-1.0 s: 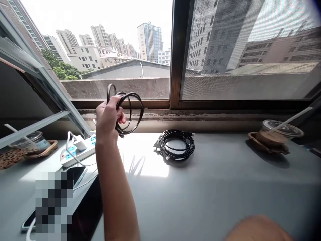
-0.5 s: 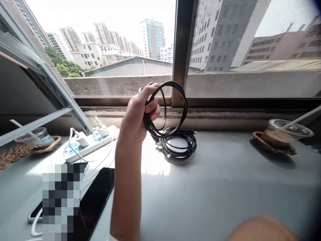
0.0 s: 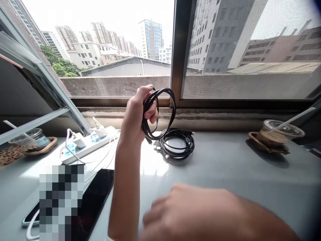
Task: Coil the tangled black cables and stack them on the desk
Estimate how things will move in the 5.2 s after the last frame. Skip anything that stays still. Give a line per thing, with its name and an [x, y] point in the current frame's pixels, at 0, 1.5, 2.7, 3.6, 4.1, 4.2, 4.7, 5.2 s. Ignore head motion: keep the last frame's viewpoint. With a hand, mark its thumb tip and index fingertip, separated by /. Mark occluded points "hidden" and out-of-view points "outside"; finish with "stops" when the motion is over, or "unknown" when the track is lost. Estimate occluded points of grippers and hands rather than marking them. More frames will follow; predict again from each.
black HDMI cable: [160, 112] [146, 114] [132, 117] [141, 121] [157, 110] [163, 114] [170, 118] [148, 99]
left hand: [155, 86]/[147, 101] [72, 78]/[85, 109] [43, 73]/[63, 110] [83, 70]/[87, 107] [158, 95]/[161, 108] [170, 103]/[171, 113] [161, 93]/[164, 100] [124, 75]/[123, 87]
right hand: [156, 215]/[154, 200] [201, 95]/[204, 111] [181, 114]/[181, 107] [192, 104]/[188, 107] [192, 113]/[186, 114] [190, 117]/[184, 119] [181, 137]/[182, 139] [213, 108]/[214, 101]

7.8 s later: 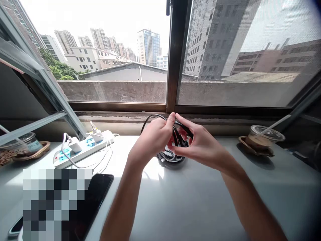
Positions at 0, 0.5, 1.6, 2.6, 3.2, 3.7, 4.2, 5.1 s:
black HDMI cable: [176, 136] [184, 128] [181, 123] [191, 139] [187, 130] [196, 122] [197, 126] [178, 132]
left hand: [179, 111]/[175, 142] [178, 128]/[177, 100] [176, 107]/[168, 118] [181, 120]/[173, 132] [186, 130]/[185, 129] [174, 115]/[189, 118] [180, 117]/[189, 125] [173, 118]/[167, 121]
right hand: [171, 145]/[172, 116] [191, 126]/[184, 106] [190, 113]/[183, 120] [191, 124]/[182, 114] [193, 133]/[180, 124] [213, 112]/[203, 101] [209, 109]/[208, 100] [178, 121]/[181, 111]

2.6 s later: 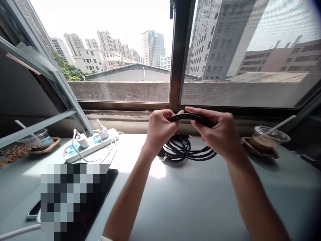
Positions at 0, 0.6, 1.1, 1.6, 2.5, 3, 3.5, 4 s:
black HDMI cable: [192, 135] [189, 127] [197, 120] [198, 123] [180, 130] [184, 126] [182, 137] [177, 141]
left hand: [183, 117]/[175, 129] [188, 128]/[187, 127] [176, 112]/[191, 116] [182, 115]/[191, 123] [176, 117]/[170, 120] [171, 108]/[180, 116] [178, 111]/[180, 122] [188, 136]/[182, 125]
right hand: [192, 121]/[184, 112] [194, 129]/[181, 119] [213, 110]/[203, 99] [209, 107]/[208, 99] [180, 119]/[183, 110] [191, 110]/[187, 105] [178, 121]/[175, 116] [174, 127]/[170, 123]

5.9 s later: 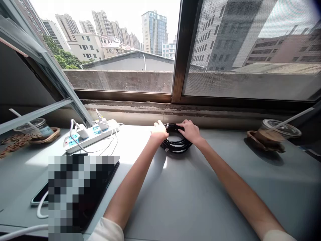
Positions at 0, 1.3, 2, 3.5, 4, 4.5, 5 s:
left hand: [170, 132]/[163, 123] [168, 129]/[169, 122] [172, 129]/[168, 126] [193, 143]/[185, 137] [192, 141]/[190, 136] [196, 140]/[189, 137] [193, 137]/[177, 126]
right hand: [180, 129]/[177, 124] [186, 129]/[181, 123] [180, 125]/[181, 125] [186, 130]/[187, 128] [185, 130]/[186, 129] [185, 126]/[186, 129] [187, 127]/[182, 126]

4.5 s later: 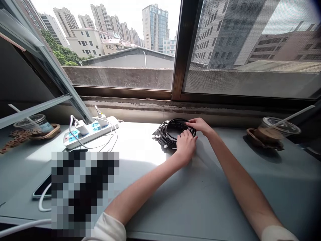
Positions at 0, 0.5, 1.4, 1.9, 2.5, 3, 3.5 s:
left hand: [195, 137]/[188, 134] [192, 134]/[176, 123] unknown
right hand: [185, 123]/[185, 126] [186, 124]/[181, 124] [189, 120]/[190, 125] [183, 130]/[183, 126] [187, 128]/[187, 126] [188, 127]/[191, 126] [189, 115]/[190, 121]

